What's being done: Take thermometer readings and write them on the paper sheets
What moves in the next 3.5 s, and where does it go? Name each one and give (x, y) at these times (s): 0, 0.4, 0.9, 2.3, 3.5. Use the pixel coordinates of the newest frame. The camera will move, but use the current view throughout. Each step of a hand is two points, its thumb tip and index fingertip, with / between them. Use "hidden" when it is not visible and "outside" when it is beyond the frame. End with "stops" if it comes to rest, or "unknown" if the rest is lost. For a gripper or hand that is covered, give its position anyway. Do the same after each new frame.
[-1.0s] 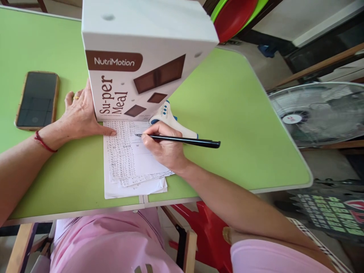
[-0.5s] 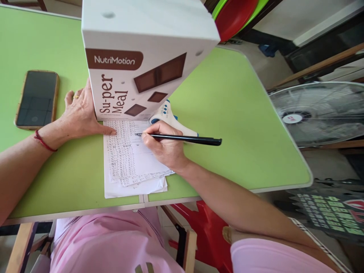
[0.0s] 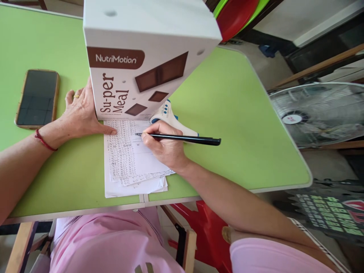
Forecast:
white NutriMotion Super Meal box: (141, 61) (141, 61) (141, 61) (139, 70) (142, 73)
black pen: (179, 138) (180, 138) (187, 152) (130, 162) (130, 162)
white and blue infrared thermometer: (172, 121) (172, 121) (172, 121) (211, 132) (152, 141)
left hand: (118, 136)/(107, 86) (117, 136)/(109, 85) (117, 135)/(109, 86) (122, 115)/(106, 98) (123, 122)/(108, 102)
right hand: (143, 134)/(147, 139) (143, 134)/(147, 139) (153, 134)/(149, 136) (179, 153)/(182, 145) (137, 155)/(147, 158)

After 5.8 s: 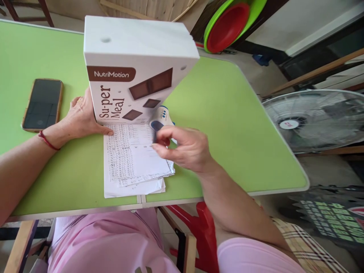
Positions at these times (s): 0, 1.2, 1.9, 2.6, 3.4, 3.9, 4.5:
black pen: (156, 133) (171, 141) (171, 140) (172, 140) (175, 139) stops
left hand: (118, 135)/(107, 97) (117, 133)/(107, 94) (117, 134)/(109, 91) (117, 134)/(108, 90) (115, 135)/(109, 92) (115, 134)/(108, 91) (116, 134)/(106, 96)
right hand: (148, 145)/(150, 148) (139, 140)/(142, 143) (140, 140)/(143, 144) (141, 139)/(145, 143) (145, 138)/(148, 143) stops

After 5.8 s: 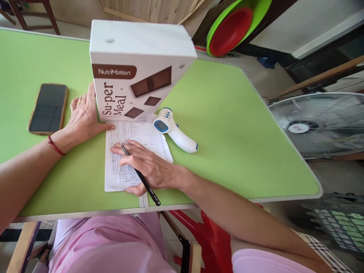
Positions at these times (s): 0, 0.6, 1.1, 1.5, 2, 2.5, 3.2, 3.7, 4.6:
white NutriMotion Super Meal box: (136, 71) (136, 71) (136, 71) (136, 71) (135, 71) (136, 80) (136, 84) (137, 85) (133, 74)
black pen: (140, 174) (142, 172) (142, 166) (143, 146) (132, 159) stops
white and blue infrared thermometer: (173, 130) (173, 130) (173, 130) (173, 130) (173, 130) (186, 135) (145, 141) (147, 141) (172, 123)
stack of handwritten paper sheets: (135, 155) (133, 158) (134, 155) (132, 165) stops
left hand: (114, 128)/(104, 89) (112, 120)/(105, 93) (110, 119)/(106, 94) (114, 122)/(104, 93) (119, 115)/(111, 88) (122, 117)/(112, 103) (119, 117)/(115, 107) (122, 124)/(114, 108) (119, 116)/(103, 90)
right hand: (124, 191)/(118, 168) (123, 180)/(124, 161) (136, 161)/(131, 146) (150, 147)/(148, 147) (157, 137)/(170, 125) (167, 154)/(166, 150) (134, 152)/(142, 154) (135, 151)/(142, 152) (163, 135)/(172, 130)

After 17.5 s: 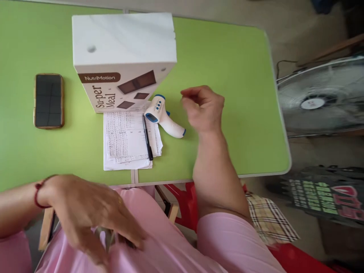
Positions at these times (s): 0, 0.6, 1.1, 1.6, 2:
white NutriMotion Super Meal box: (122, 66) (124, 70) (126, 73) (129, 75) (130, 75)
white and blue infrared thermometer: (163, 118) (161, 115) (157, 130) (138, 132) (138, 133)
right hand: (178, 102)/(177, 97) (160, 127)/(165, 121) (145, 139)/(139, 129) (123, 145)/(123, 133) (123, 144)/(123, 136)

